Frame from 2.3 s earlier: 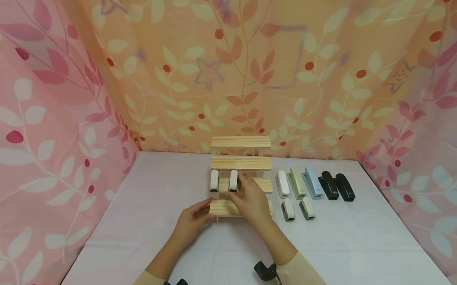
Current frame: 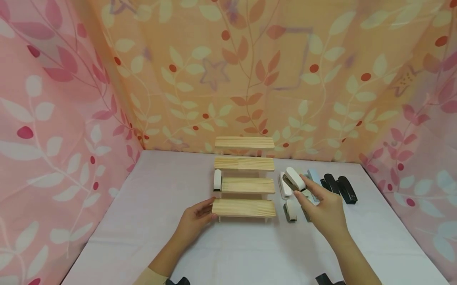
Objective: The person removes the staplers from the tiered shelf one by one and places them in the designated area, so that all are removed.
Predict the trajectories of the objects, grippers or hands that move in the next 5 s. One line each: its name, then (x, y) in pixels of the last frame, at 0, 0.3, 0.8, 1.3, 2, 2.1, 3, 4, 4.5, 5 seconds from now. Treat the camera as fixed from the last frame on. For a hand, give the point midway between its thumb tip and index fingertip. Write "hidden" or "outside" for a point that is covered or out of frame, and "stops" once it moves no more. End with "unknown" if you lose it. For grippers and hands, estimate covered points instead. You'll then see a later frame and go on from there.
small white stapler: (294, 179) (311, 185) (329, 194) (333, 200) (331, 206) (331, 207) (327, 209) stops
right hand: (298, 185) (314, 192) (331, 200) (336, 205) (334, 210) (333, 210) (329, 214) (328, 214) (333, 200) (313, 178)

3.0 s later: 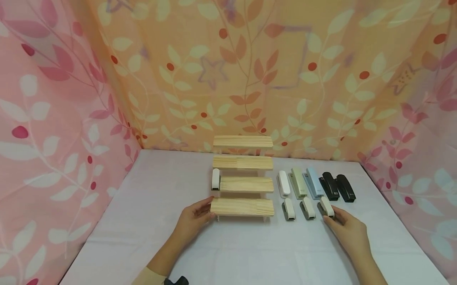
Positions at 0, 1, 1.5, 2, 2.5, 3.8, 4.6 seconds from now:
right hand: (328, 212) (327, 213) (332, 198) (311, 177) (263, 168) (217, 181) (213, 183)

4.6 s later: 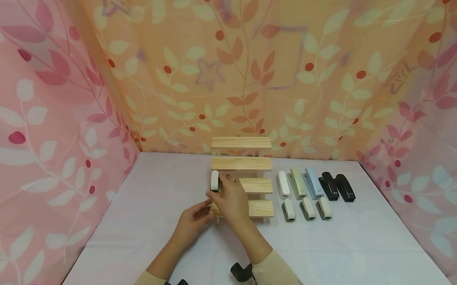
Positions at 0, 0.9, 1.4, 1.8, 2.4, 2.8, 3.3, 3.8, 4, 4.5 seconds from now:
small white stapler: (215, 181) (218, 180) (236, 179) (262, 177) (309, 181) (329, 189) (346, 196) (344, 202) (344, 205) (342, 208)
right hand: (212, 184) (216, 183) (235, 183) (263, 182) (312, 187) (332, 194) (349, 200) (347, 206) (347, 208) (344, 213)

